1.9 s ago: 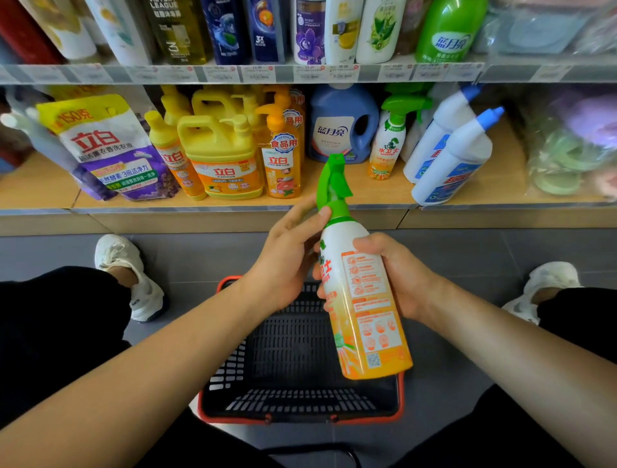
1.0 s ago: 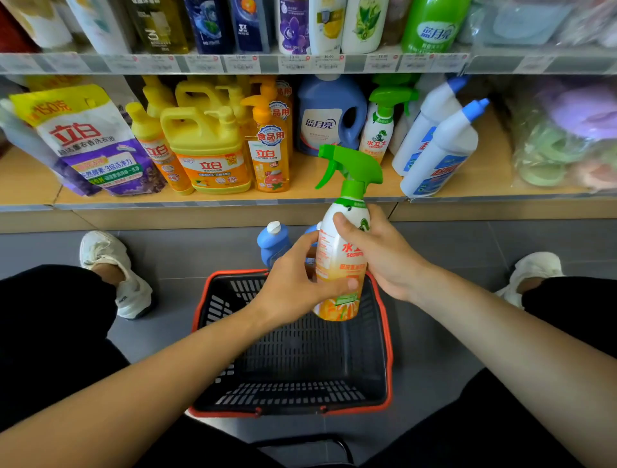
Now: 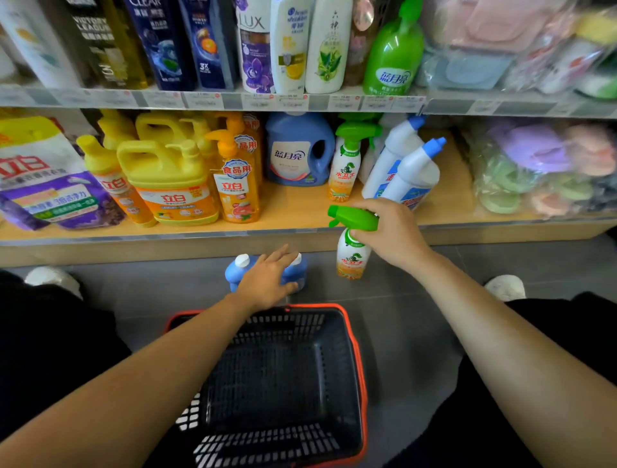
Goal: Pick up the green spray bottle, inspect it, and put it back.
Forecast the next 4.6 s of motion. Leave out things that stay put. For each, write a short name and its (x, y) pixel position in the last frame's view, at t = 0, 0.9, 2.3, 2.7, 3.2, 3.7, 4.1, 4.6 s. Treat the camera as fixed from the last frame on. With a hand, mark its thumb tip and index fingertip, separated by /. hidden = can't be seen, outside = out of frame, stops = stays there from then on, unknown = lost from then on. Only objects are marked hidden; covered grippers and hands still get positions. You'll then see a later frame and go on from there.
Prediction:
white and orange spray bottle with green trigger: (353, 245) (341, 284) stops
white and orange spray bottle with green trigger: (345, 166) (345, 166) (324, 170) (317, 220) (288, 294) (285, 290) stops
left hand: (295, 285)/(295, 252) (274, 265)/(260, 244) (265, 262)/(266, 240) (318, 287)/(309, 224) (289, 344)/(286, 293) (286, 334)/(283, 291) (282, 332)/(281, 282) (282, 331)/(285, 296)
right hand: (352, 234)/(349, 205) (336, 251)/(349, 246) (312, 194)/(329, 154) (305, 242)/(320, 202) (347, 236)/(344, 217) (343, 234)/(350, 247) (352, 227)/(345, 255) (347, 243)/(346, 225)

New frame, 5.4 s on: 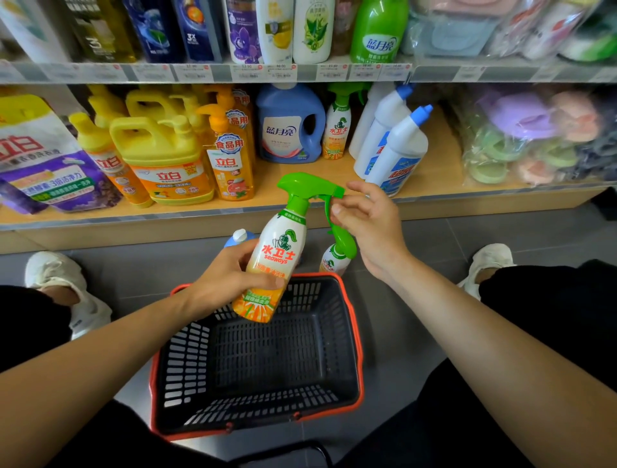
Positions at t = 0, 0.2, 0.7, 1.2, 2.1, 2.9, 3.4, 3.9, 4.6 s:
white and orange spray bottle with green trigger: (278, 249) (285, 248) (295, 250) (287, 273) (287, 272) (289, 277) (292, 264) (311, 238) (292, 242)
left hand: (283, 284)/(282, 255) (295, 284)/(281, 249) (303, 287)/(292, 254) (279, 231)/(281, 218) (279, 223)/(272, 215) (271, 229)/(278, 200) (267, 227)/(272, 219) (303, 294)/(297, 273) (294, 267)/(284, 218)
right hand: (333, 206)/(344, 189) (322, 214)/(318, 212) (292, 246)/(292, 223) (277, 270)/(275, 248) (266, 272)/(277, 254) (286, 258)/(272, 252) (285, 254)/(283, 236) (317, 216)/(308, 215) (294, 281)/(291, 218)

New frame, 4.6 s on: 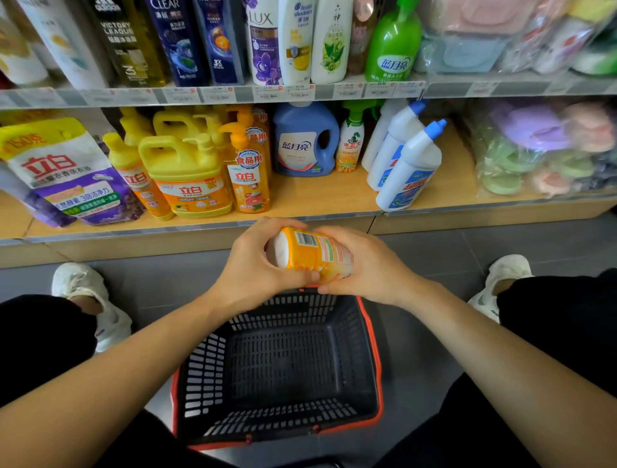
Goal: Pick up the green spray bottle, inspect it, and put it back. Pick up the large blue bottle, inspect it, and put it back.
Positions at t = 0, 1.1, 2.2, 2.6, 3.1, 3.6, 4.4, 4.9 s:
white and orange spray bottle with green trigger: (313, 254) (328, 242) (345, 236) (338, 259) (326, 266) (406, 242) (380, 255) (381, 258)
left hand: (318, 277)/(306, 230) (301, 246)/(296, 222) (302, 301)/(305, 282) (329, 273)/(335, 276) (315, 240)/(322, 245) (314, 245)/(313, 239) (304, 240)/(298, 233) (355, 173)/(346, 150)
right hand: (315, 292)/(311, 230) (317, 274)/(325, 223) (345, 227)/(362, 188) (363, 226)/(352, 216) (344, 256)/(342, 231) (404, 215)/(404, 199) (382, 248)/(386, 239) (401, 165)/(435, 139)

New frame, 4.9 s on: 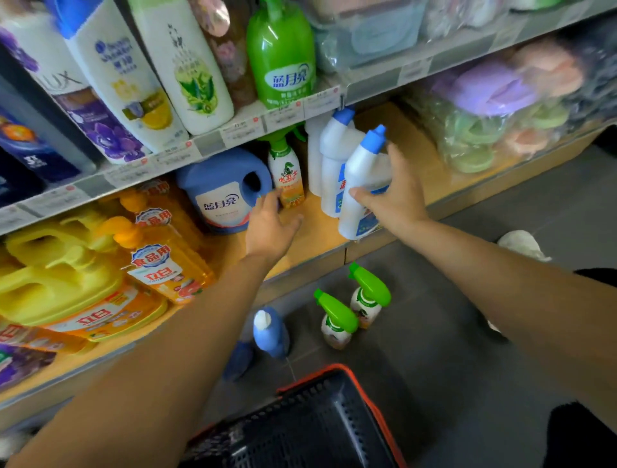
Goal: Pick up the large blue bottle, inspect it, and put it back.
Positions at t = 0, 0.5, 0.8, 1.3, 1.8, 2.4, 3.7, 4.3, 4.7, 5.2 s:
white and orange spray bottle with green trigger: (285, 169) (295, 165) (300, 166) (290, 223) (281, 318) (216, 453) (214, 453) outside outside outside
left hand: (300, 215)/(281, 190) (306, 180)/(278, 166) (310, 183)/(283, 167) (294, 233)/(271, 207) (255, 325)/(249, 278) (171, 368)/(208, 346) (195, 370)/(202, 369) (223, 387)/(244, 392) (235, 388)/(259, 398) (224, 379)/(262, 397)
right hand: (350, 193)/(380, 147) (358, 189)/(377, 146) (357, 189)/(376, 145) (353, 209)/(376, 162) (298, 389)/(294, 312) outside/(235, 462) outside/(232, 451) (269, 360)/(256, 323) (278, 327)/(272, 344) (269, 370)/(254, 343)

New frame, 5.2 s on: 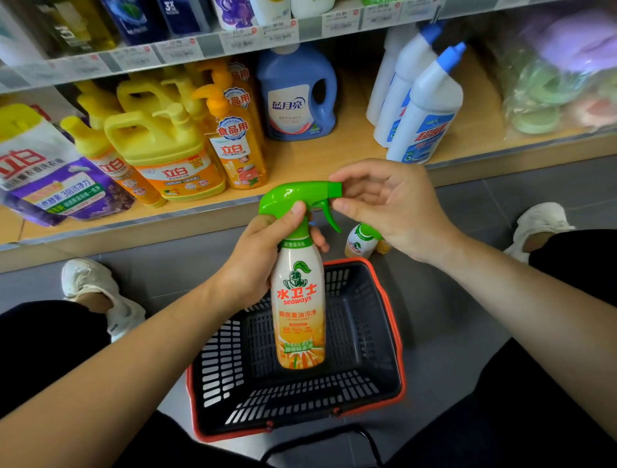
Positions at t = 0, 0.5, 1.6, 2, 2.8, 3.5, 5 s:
white and orange spray bottle with green trigger: (298, 280) (302, 283) (294, 214) (294, 211) (309, 191) (317, 219) (318, 208)
left hand: (303, 204)/(323, 228) (307, 203)/(327, 223) (251, 188)/(247, 181) (295, 209)/(256, 181) (288, 195)/(298, 203) (324, 245)/(316, 193) (320, 191)/(307, 168)
right hand: (336, 206)/(333, 179) (348, 184)/(337, 165) (320, 265)/(330, 222) (314, 265)/(337, 205) (324, 239)/(347, 177) (329, 220)/(338, 160) (347, 196)/(345, 166)

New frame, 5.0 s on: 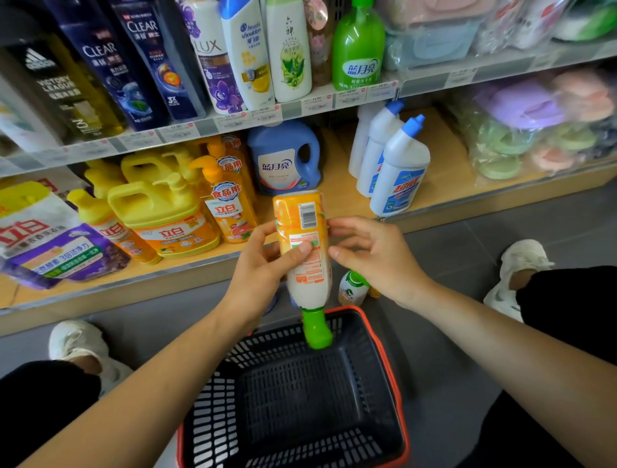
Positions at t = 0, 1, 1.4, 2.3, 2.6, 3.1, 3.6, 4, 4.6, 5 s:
white and orange spray bottle with green trigger: (307, 262) (307, 238) (324, 264) (326, 290) (326, 290) (326, 290) (326, 290) (326, 290) (326, 290) hidden
large blue detergent bottle: (284, 158) (284, 158) (284, 158) (284, 158) (284, 158) (279, 161) (285, 177) (293, 185) (313, 229) (325, 312)
left hand: (306, 250)/(294, 228) (269, 259)/(269, 255) (270, 285)/(271, 282) (266, 279)/(261, 271) (268, 281)/(258, 271) (269, 277)/(257, 269) (266, 262)/(259, 250) (258, 202)/(243, 181) (258, 197)/(229, 168) (275, 264)/(261, 258)
right hand: (331, 251)/(328, 224) (340, 237)/(347, 219) (318, 251)/(321, 229) (309, 258)/(313, 245) (312, 186)/(331, 159) (302, 186)/(314, 173) (296, 200)/(299, 191) (304, 194)/(310, 182) (304, 225)/(344, 211) (311, 315)/(362, 297)

